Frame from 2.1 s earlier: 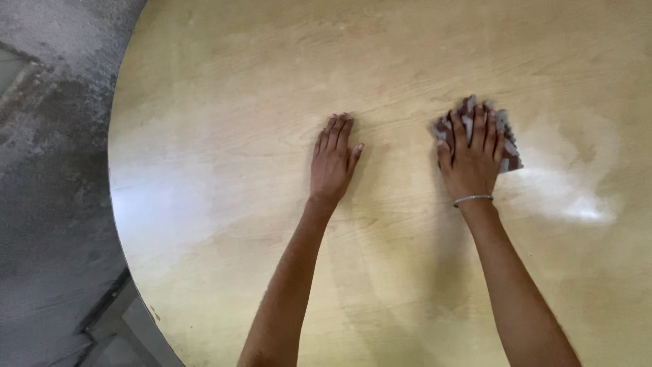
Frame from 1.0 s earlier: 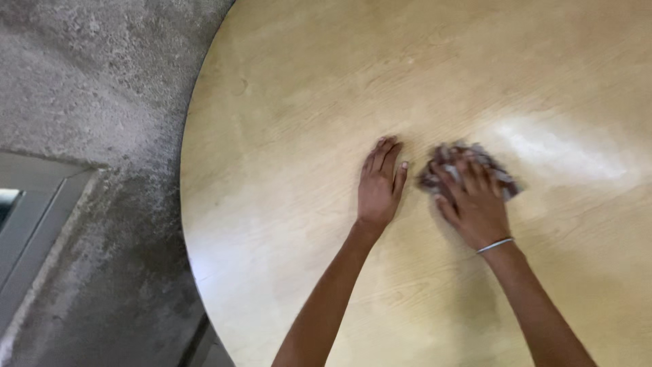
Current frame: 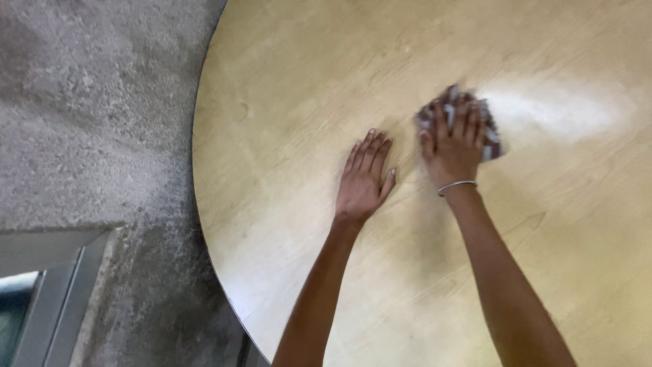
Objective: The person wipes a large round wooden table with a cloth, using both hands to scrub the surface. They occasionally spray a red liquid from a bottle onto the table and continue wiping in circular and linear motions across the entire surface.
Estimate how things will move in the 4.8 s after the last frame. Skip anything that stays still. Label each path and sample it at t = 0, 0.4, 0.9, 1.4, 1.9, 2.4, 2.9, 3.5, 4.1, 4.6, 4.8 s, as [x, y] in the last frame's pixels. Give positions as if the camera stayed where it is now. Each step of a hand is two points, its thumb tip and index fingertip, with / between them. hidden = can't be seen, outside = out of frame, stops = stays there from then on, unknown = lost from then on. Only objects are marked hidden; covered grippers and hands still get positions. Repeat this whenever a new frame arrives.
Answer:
brown and grey patterned cloth: [459, 125] [452, 94] outside outside outside outside outside outside outside outside outside
left hand: [393, 168]/[387, 138] [385, 122]/[390, 98] outside outside outside outside outside [258, 13]/outside [227, 13]/outside [253, 15]/outside [270, 27]/[271, 1]
right hand: [423, 131]/[439, 100] [417, 101]/[429, 70] outside outside outside outside outside outside [272, 8]/outside [271, 26]/outside outside

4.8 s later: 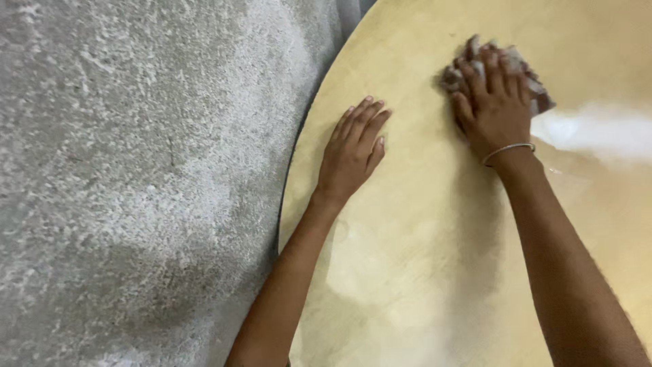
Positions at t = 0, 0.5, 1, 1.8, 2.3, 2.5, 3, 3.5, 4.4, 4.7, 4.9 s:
brown and grey patterned cloth: [495, 82] [399, 172] [590, 216] [388, 214] [316, 217] [318, 243] [315, 286] outside [391, 340] [373, 259] [372, 226]
left hand: [380, 137]/[384, 108] [392, 213]/[385, 184] [455, 279]/[453, 248] [334, 304]/[308, 285] [325, 307]/[304, 286] [301, 311]/[283, 304] [279, 330]/[270, 318] outside [401, 360]/[355, 331] [380, 270]/[335, 244] [374, 230]/[329, 208]
right hand: [459, 95]/[466, 61] [376, 198]/[368, 161] [538, 216]/[566, 180] [367, 248]/[349, 218] [299, 252]/[283, 222] [309, 280]/[285, 254] [299, 320]/[279, 294] outside outside/[355, 351] [359, 303]/[335, 268] [354, 269]/[332, 231]

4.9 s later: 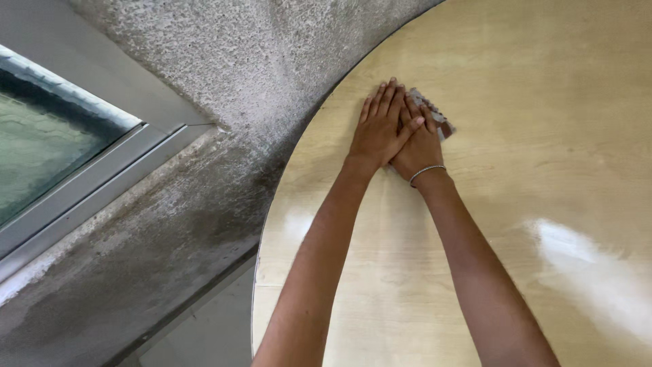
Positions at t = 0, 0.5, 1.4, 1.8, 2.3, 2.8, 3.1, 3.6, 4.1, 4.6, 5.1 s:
brown and grey patterned cloth: [420, 118] [421, 167] [306, 306] [383, 321] [446, 330] [297, 335] [307, 366] outside outside outside outside
left hand: [421, 120]/[399, 85] [409, 171]/[398, 135] [293, 323]/[271, 286] [375, 340]/[345, 300] outside outside outside outside outside outside outside
right hand: [380, 143]/[388, 102] [377, 183]/[387, 146] [278, 330]/[271, 295] [353, 347]/[346, 309] [405, 349]/[406, 306] outside/[261, 340] outside outside outside outside outside

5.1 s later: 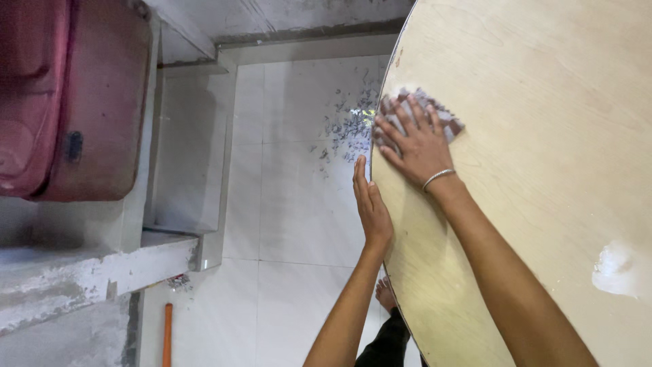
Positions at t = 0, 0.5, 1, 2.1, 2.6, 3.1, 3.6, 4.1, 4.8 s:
brown and grey patterned cloth: [418, 120] [435, 102] [405, 181] [506, 226] [531, 145] [556, 154] [499, 245] [624, 288] outside
left hand: [370, 183]/[362, 158] [382, 200]/[367, 175] [373, 230]/[363, 205] [504, 317]/[459, 283] [512, 263]/[477, 234] [511, 258]/[471, 231] [514, 318]/[490, 289] outside/[543, 342] outside
right hand: [378, 150]/[372, 119] [403, 132]/[395, 102] [382, 217]/[368, 193] [479, 257]/[466, 228] [488, 164]/[493, 128] [514, 178]/[508, 143] [479, 281]/[458, 254] [570, 298]/[581, 259] outside

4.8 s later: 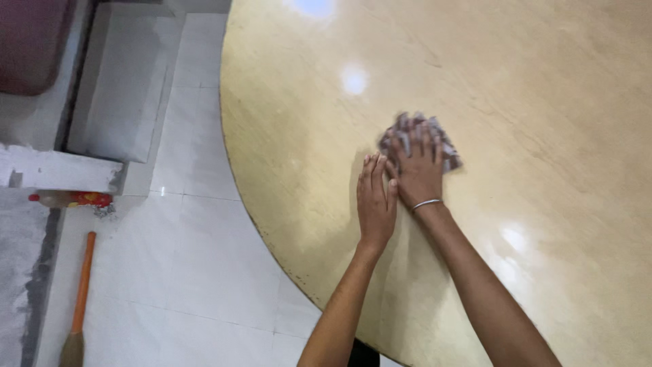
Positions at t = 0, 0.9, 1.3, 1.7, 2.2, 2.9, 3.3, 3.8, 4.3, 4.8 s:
brown and grey patterned cloth: [420, 145] [407, 190] [321, 218] [303, 231] [437, 151] [461, 185] [436, 129] [435, 4] outside outside
left hand: [394, 180]/[385, 157] [375, 242]/[356, 225] [295, 275]/[279, 264] [302, 266]/[280, 259] [437, 187]/[408, 162] [432, 210]/[421, 185] [413, 145]/[411, 110] [418, 30]/outside outside [446, 19]/outside
right hand: [390, 161]/[396, 132] [377, 211]/[378, 179] [313, 253]/[294, 234] [295, 260]/[277, 247] [415, 181]/[406, 155] [426, 207]/[426, 171] [411, 141]/[434, 101] [417, 25]/outside outside [449, 3]/outside

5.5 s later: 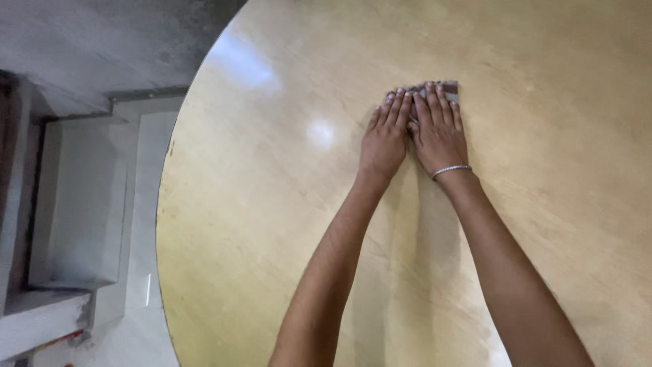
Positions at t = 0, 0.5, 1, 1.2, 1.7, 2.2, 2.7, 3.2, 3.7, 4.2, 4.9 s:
brown and grey patterned cloth: [425, 104] [442, 140] [477, 271] [489, 254] [527, 100] [533, 149] [623, 297] [634, 285] [484, 284] outside [576, 279]
left hand: [405, 124]/[406, 95] [419, 163]/[423, 131] [452, 293]/[459, 261] [461, 273]/[472, 242] [500, 121]/[504, 88] [509, 169]/[510, 137] [592, 315]/[599, 280] [598, 304]/[608, 270] [475, 314]/[464, 282] outside [546, 304]/[548, 270]
right hand: [410, 123]/[418, 94] [426, 161]/[434, 130] [459, 294]/[472, 259] [468, 274]/[482, 240] [508, 119]/[520, 87] [520, 168]/[527, 135] [607, 319]/[622, 283] [606, 300]/[627, 269] [472, 307]/[475, 272] outside [551, 297]/[567, 263]

